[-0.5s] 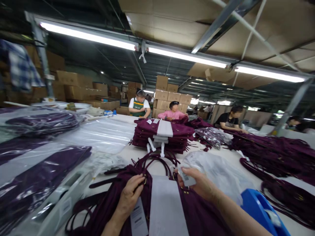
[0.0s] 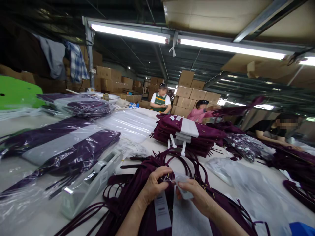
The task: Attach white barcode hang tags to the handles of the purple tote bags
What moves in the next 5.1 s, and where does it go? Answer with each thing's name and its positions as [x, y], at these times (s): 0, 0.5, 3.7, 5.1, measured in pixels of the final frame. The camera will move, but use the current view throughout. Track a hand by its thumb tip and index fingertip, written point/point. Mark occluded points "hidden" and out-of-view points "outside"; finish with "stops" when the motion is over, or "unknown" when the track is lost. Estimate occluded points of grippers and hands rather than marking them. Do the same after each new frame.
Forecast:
white barcode hang tag: [185, 187] [184, 188] [162, 195] hidden
left hand: [166, 184]/[173, 173] [171, 185]/[172, 177] [166, 182]/[166, 185] [160, 173]/[165, 171]

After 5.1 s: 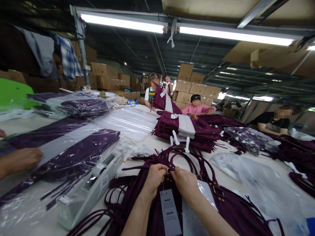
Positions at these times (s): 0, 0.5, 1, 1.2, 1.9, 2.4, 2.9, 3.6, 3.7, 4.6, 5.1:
white barcode hang tag: hidden hidden hidden hidden [168, 193] [168, 195] [169, 194] [170, 189] [168, 188] [163, 184] [167, 186]
left hand: [165, 173]/[170, 171] [166, 175]/[172, 174] [165, 173]/[168, 172] [162, 171]/[166, 172] [156, 167]/[160, 168] [157, 168]/[160, 168] [159, 170]/[162, 168] [162, 170]/[162, 167] [164, 170]/[162, 166] [156, 176]/[156, 181] [165, 181]/[157, 187]
right hand: [173, 171]/[176, 174] [173, 170]/[175, 175] [175, 172]/[175, 175] [178, 174]/[175, 177] [166, 169]/[162, 168] [165, 169]/[161, 168] [167, 168]/[164, 171] [165, 171]/[167, 173] [166, 174]/[168, 171] [160, 184]/[164, 181] [168, 188]/[165, 183]

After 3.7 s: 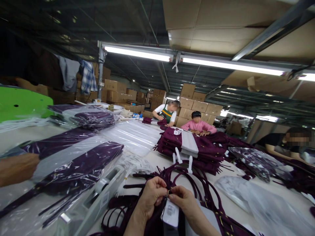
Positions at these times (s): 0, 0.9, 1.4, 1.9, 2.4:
white barcode hang tag: [170, 214] [164, 208] [169, 211] [171, 206] [169, 206]
left hand: [166, 191]/[165, 186] [158, 197]/[158, 203] [168, 204]/[159, 211] [172, 216]/[167, 219] [168, 213]/[173, 213]
right hand: [169, 196]/[171, 193] [162, 208]/[166, 204] [170, 213]/[167, 206] [169, 207]/[171, 204] [167, 200]/[170, 205]

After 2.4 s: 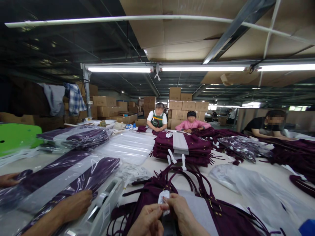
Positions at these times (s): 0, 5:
left hand: [161, 206]/[169, 207] [136, 158]/[135, 160]
right hand: [163, 197]/[167, 201] [218, 161]/[216, 162]

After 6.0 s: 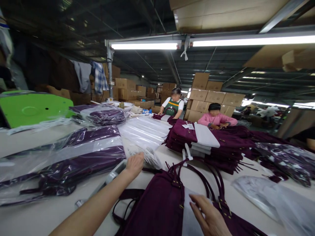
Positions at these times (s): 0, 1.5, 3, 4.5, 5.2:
long grey hang tag: hidden hidden [176, 179] outside outside
left hand: [139, 157]/[141, 158] [140, 165]/[139, 167] [147, 165]/[148, 166] [175, 187]/[173, 183] [174, 177]/[175, 179]
right hand: [188, 195]/[183, 189] [163, 159]/[161, 160] [172, 160]/[171, 161] [216, 212]/[220, 225] [205, 203]/[206, 213]

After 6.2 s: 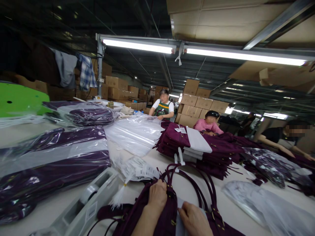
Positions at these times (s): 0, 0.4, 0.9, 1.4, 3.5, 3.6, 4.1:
long grey hang tag: [180, 226] [177, 233] [174, 233] [164, 230] [168, 217] [166, 222] [164, 218]
left hand: [162, 186]/[165, 191] [161, 188]/[162, 192] [165, 186]/[162, 189] [157, 191]/[158, 191] [163, 205]/[163, 205] [163, 205]/[164, 202] [162, 196]/[167, 198]
right hand: [183, 207]/[182, 216] [173, 202]/[173, 207] [172, 206]/[171, 207] [166, 199]/[163, 204] [173, 203]/[171, 207] [172, 205]/[172, 205] [177, 200]/[171, 198]

